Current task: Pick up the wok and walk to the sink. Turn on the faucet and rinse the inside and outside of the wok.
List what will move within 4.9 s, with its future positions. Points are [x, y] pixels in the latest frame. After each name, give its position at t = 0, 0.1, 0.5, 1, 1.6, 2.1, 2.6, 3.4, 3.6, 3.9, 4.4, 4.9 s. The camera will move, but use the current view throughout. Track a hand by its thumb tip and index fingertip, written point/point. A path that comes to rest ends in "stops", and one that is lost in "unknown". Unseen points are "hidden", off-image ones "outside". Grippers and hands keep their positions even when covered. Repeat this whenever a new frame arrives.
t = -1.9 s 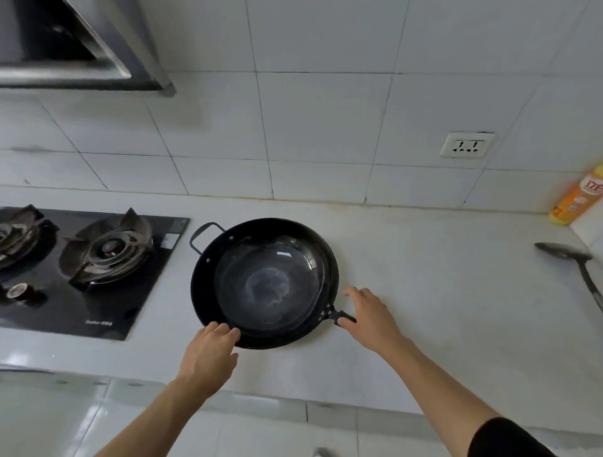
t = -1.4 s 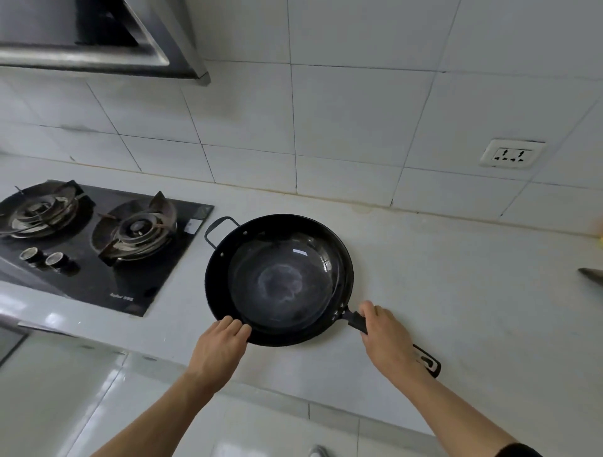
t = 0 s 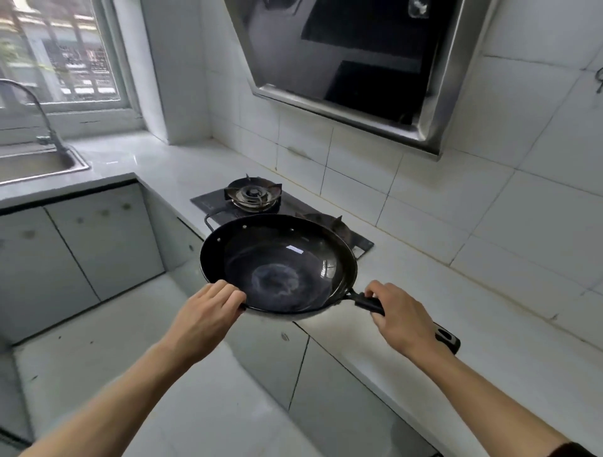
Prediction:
black wok with long handle: [278, 265] [257, 259] [196, 226] [124, 194] [51, 156] [30, 149] [3, 141] outside outside outside [5, 156] [5, 153]
left hand: [243, 304]/[237, 304] [217, 297]/[211, 297] [155, 256]/[153, 256] [91, 214]/[86, 214] [3, 170]/[3, 169] outside outside outside outside outside outside [0, 147]/outside
right hand: [372, 311]/[367, 299] [351, 301]/[346, 289] [282, 253]/[275, 241] [212, 206]/[204, 197] [130, 167]/[122, 159] [103, 155]/[96, 147] [74, 141]/[68, 135] [43, 141]/[38, 136] [50, 144]/[44, 138] [58, 148]/[53, 144] [66, 157]/[63, 151] [62, 156]/[65, 153]

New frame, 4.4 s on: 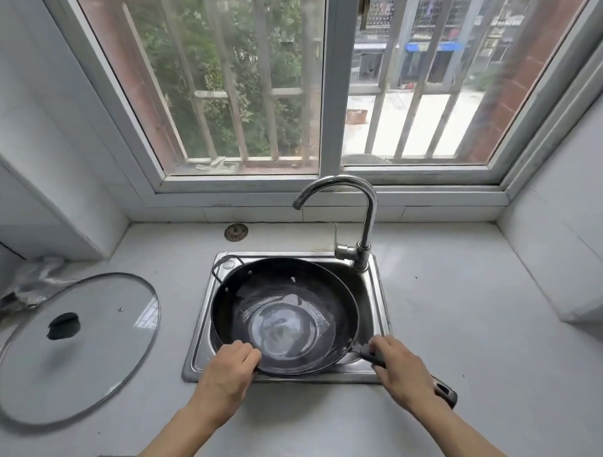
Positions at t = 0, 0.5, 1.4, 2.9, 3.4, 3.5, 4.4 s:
left hand: [246, 375]/[251, 374] [280, 373]/[271, 353] [242, 293]/[240, 280] [233, 303]/[223, 275] [233, 303]/[223, 276] [233, 302]/[223, 276] [231, 288]/[234, 270]
right hand: [374, 368]/[374, 355] [366, 362]/[374, 357] [325, 261]/[328, 241] [342, 266]/[330, 243] [342, 265]/[328, 242] [342, 265]/[328, 242] [347, 306]/[347, 283]

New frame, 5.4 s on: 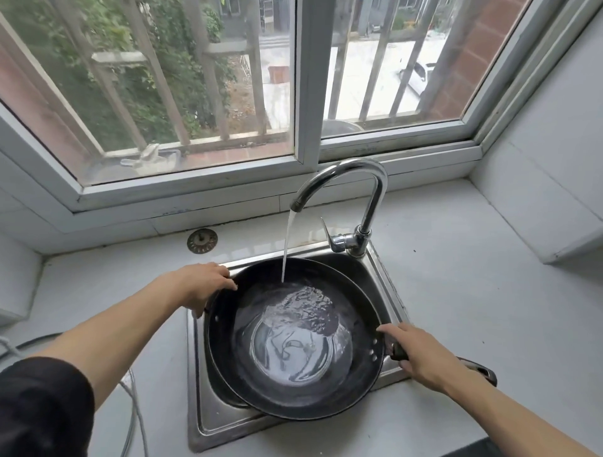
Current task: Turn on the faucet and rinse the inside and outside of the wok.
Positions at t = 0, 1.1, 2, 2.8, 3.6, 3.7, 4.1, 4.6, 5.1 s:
black wok with long handle: [294, 337] [322, 316] [350, 306] [350, 299] [318, 268] [314, 266] [300, 258] [275, 249] [243, 243]
left hand: [195, 318]/[235, 286] [225, 330]/[249, 286] [248, 325]/[271, 279] [253, 314]/[276, 271] [224, 289]/[235, 251] [219, 285]/[230, 249] [196, 286]/[212, 244] [167, 282]/[182, 238] [121, 277]/[144, 228]
right hand: [400, 359]/[375, 328] [447, 298]/[403, 275] [514, 301]/[447, 269] [514, 310]/[447, 272] [455, 290]/[410, 256] [448, 287]/[405, 256] [425, 280]/[391, 253] [393, 269]/[364, 245] [357, 263]/[335, 240]

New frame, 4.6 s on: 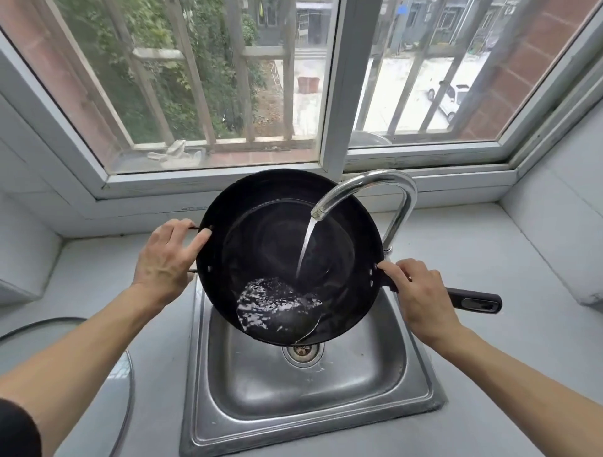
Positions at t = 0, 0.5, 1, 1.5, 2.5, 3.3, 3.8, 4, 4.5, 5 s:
black wok with long handle: [290, 257] [259, 247] [241, 247] [241, 234] [232, 301] [228, 341] [206, 320] [202, 312] [245, 337] [278, 356]
left hand: [178, 278]/[198, 235] [134, 268]/[162, 222] [110, 273]/[140, 222] [112, 254]/[138, 209] [72, 346]/[126, 273] [74, 368]/[133, 292] [43, 347]/[106, 268] [41, 344]/[99, 261] [99, 366]/[153, 296] [137, 390]/[185, 330]
right hand: [414, 292]/[385, 263] [375, 281]/[354, 254] [360, 281]/[339, 253] [359, 273]/[340, 246] [355, 309]/[329, 276] [348, 319]/[322, 290] [327, 301]/[302, 273] [324, 295]/[299, 267] [366, 307]/[334, 281] [394, 318]/[364, 301]

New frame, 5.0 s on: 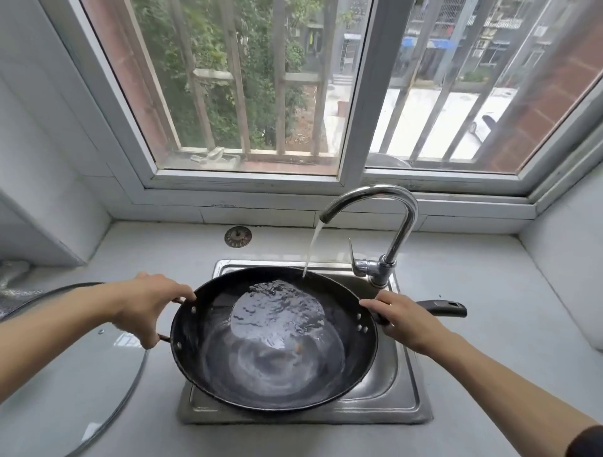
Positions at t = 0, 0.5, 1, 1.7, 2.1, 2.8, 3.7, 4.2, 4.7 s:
black wok with long handle: [274, 339] [298, 334] [321, 331] [349, 328] [353, 332] [366, 321] [305, 312] [275, 343] [273, 357]
left hand: [154, 341]/[199, 303] [182, 342]/[222, 305] [212, 333]/[247, 296] [258, 332]/[285, 292] [269, 325]/[289, 281] [293, 308]/[299, 269] [228, 315]/[235, 269] [176, 342]/[206, 290] [159, 360]/[196, 315]
right hand: [388, 327]/[361, 305] [420, 311]/[389, 293] [454, 306]/[417, 290] [506, 319]/[461, 297] [519, 345]/[466, 308] [536, 379]/[474, 316] [442, 344]/[404, 302] [401, 341]/[370, 312] [383, 337]/[357, 333]

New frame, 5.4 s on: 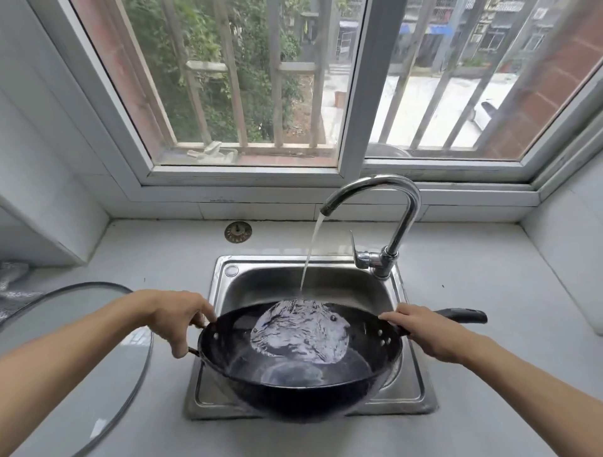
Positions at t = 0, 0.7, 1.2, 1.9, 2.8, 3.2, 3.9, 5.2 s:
black wok with long handle: [301, 358] [299, 363] [300, 362] [292, 332] [294, 328] [295, 327] [293, 306] [309, 279]
left hand: [179, 354]/[216, 330] [172, 374]/[214, 358] [179, 372]/[219, 338] [195, 339]/[218, 282] [218, 318]/[220, 278] [217, 324]/[216, 290] [210, 287]/[208, 278] [224, 291]/[219, 280]
right hand: [413, 327]/[376, 315] [426, 312]/[386, 310] [422, 316]/[384, 306] [414, 320]/[377, 296] [379, 336]/[367, 292] [375, 340]/[366, 284] [377, 316]/[371, 269] [397, 313]/[394, 298]

